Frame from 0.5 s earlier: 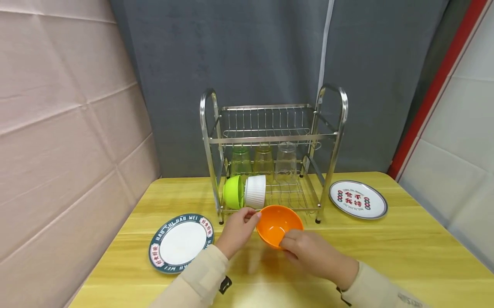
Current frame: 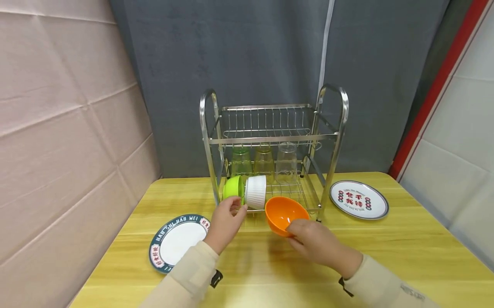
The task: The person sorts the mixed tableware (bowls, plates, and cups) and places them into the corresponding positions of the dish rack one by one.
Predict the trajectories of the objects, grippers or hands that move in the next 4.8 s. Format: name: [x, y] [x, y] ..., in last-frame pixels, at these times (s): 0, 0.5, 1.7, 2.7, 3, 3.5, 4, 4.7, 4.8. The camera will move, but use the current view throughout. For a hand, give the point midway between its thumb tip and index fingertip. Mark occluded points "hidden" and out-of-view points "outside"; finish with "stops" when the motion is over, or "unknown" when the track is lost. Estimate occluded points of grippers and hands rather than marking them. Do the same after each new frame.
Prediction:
orange bowl: [286, 216] [291, 204] [290, 186] [283, 188] [282, 189] stops
left hand: [244, 203] [221, 195] [212, 177] [213, 172] [213, 172] [216, 175] [217, 177] stops
right hand: [288, 243] [291, 227] [290, 190] [284, 186] [283, 187] [283, 188] stops

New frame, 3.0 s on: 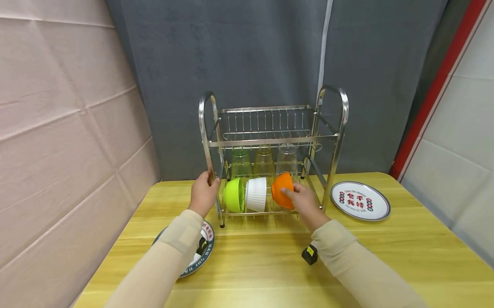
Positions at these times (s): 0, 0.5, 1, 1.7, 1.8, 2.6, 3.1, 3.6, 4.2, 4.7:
left hand: [213, 175] [216, 177] [217, 179] [218, 180] [218, 181] [218, 181] [217, 180] [214, 180] [198, 190] [175, 204]
right hand: [283, 188] [284, 190] [284, 192] [282, 194] [282, 194] [287, 190] [290, 192] [291, 197] [290, 210] [291, 220]

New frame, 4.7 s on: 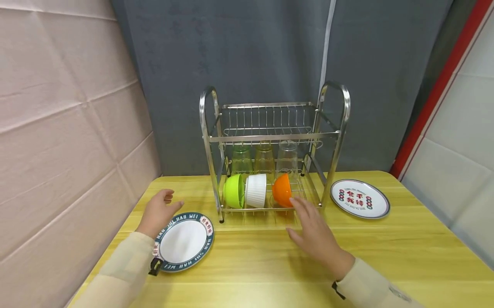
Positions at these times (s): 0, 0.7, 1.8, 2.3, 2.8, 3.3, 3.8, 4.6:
white plate with teal lettered rim: [183, 241] [183, 241] [182, 241] [183, 241] [183, 241] [184, 241] [189, 244] [201, 248]
left hand: [175, 199] [153, 226] [151, 253] [151, 252] [151, 251] [152, 248] [157, 247] [170, 247]
right hand: [290, 216] [288, 229] [285, 243] stops

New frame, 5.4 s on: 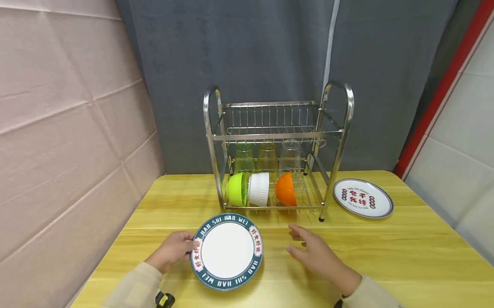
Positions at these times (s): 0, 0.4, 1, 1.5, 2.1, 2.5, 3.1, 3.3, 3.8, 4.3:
white plate with teal lettered rim: [227, 251] [240, 251] [255, 248] [263, 246] [268, 244] [270, 242] [275, 241] [276, 240] [280, 229] [291, 220]
left hand: [197, 245] [209, 245] [224, 242] [232, 240] [236, 237] [239, 237] [243, 235] [243, 235] [244, 225] [226, 207]
right hand: [287, 239] [285, 242] [286, 245] [288, 245] [291, 241] [294, 239] [298, 237] [301, 234] [306, 224] [318, 214]

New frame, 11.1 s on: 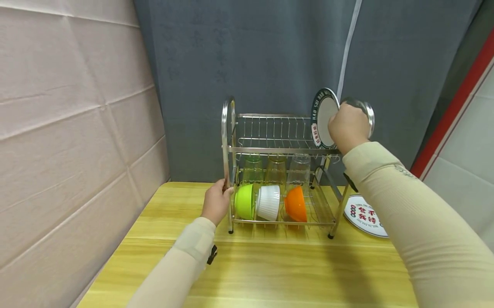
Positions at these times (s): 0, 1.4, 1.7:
right hand: [342, 116] [343, 108] [345, 105]

